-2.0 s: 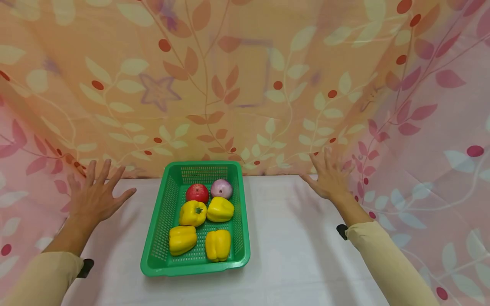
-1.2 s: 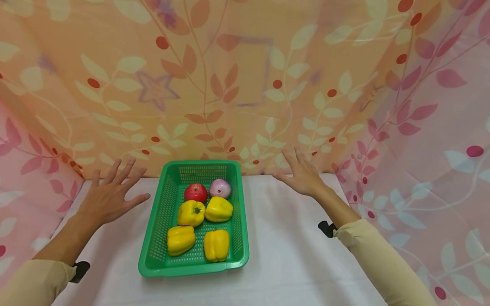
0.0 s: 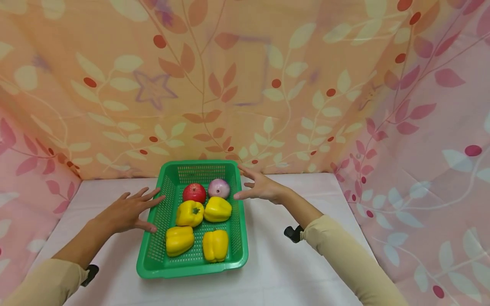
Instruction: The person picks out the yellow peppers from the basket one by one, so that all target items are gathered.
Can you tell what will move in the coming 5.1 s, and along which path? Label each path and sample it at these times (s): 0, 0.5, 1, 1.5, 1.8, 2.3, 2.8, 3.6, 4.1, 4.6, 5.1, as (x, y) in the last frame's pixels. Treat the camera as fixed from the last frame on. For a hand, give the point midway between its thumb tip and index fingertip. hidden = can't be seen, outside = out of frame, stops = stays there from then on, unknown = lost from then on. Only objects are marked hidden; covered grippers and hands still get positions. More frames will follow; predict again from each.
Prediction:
yellow bell pepper: (217, 210) (217, 210) (217, 210) (217, 210) (217, 210) (217, 211) (216, 211) (222, 191) (252, 168) (288, 169) (303, 180)
right hand: (234, 180) (218, 186) (215, 189) (213, 189) (212, 192) (209, 197) (207, 201) (217, 181) (249, 157) (287, 159) (303, 170)

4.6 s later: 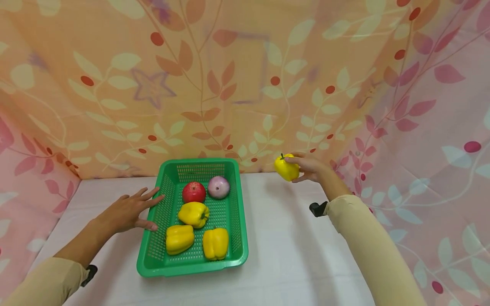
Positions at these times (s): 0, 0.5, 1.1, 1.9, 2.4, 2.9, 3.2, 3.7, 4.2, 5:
yellow bell pepper: (287, 167) (302, 178) (306, 189) (306, 190) (303, 189) stops
right hand: (286, 157) (303, 168) (309, 181) (312, 182) (311, 181) (304, 186) (306, 186) (304, 165) (264, 162) (224, 190)

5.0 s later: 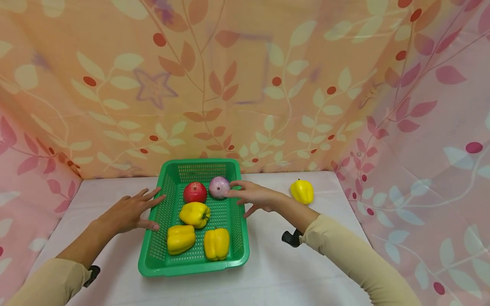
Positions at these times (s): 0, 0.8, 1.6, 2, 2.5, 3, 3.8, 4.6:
yellow bell pepper: (217, 243) (217, 243) (216, 244) (211, 245) (208, 246) (206, 244) (227, 199) (264, 178)
right hand: (226, 190) (211, 216) (202, 233) (197, 237) (200, 242) (201, 241) (223, 195) (261, 172)

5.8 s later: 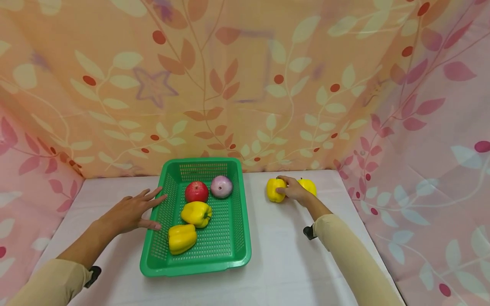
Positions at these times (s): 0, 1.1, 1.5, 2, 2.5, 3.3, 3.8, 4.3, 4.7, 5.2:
right hand: (276, 183) (275, 166) (257, 156) (230, 169) (212, 185) (201, 196) (196, 203) (193, 209) (196, 209) (203, 201)

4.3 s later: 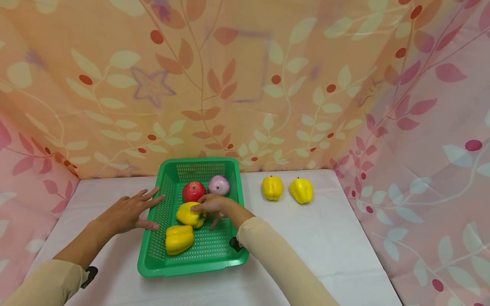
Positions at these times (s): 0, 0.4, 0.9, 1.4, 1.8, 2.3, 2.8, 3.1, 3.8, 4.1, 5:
yellow bell pepper: (191, 214) (192, 214) (202, 207) (227, 189) (261, 182) (283, 189) (294, 199) (298, 206) (300, 212) stops
right hand: (191, 209) (194, 209) (201, 200) (229, 182) (263, 174) (288, 183) (299, 193) (303, 200) (307, 207) (307, 207) (279, 174)

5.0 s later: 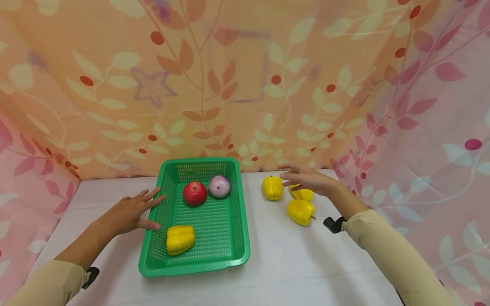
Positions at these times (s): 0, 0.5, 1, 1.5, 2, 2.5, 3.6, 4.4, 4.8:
right hand: (279, 173) (232, 180) (204, 200) (184, 215) (174, 225) (169, 233) (168, 240) (170, 240) (173, 239)

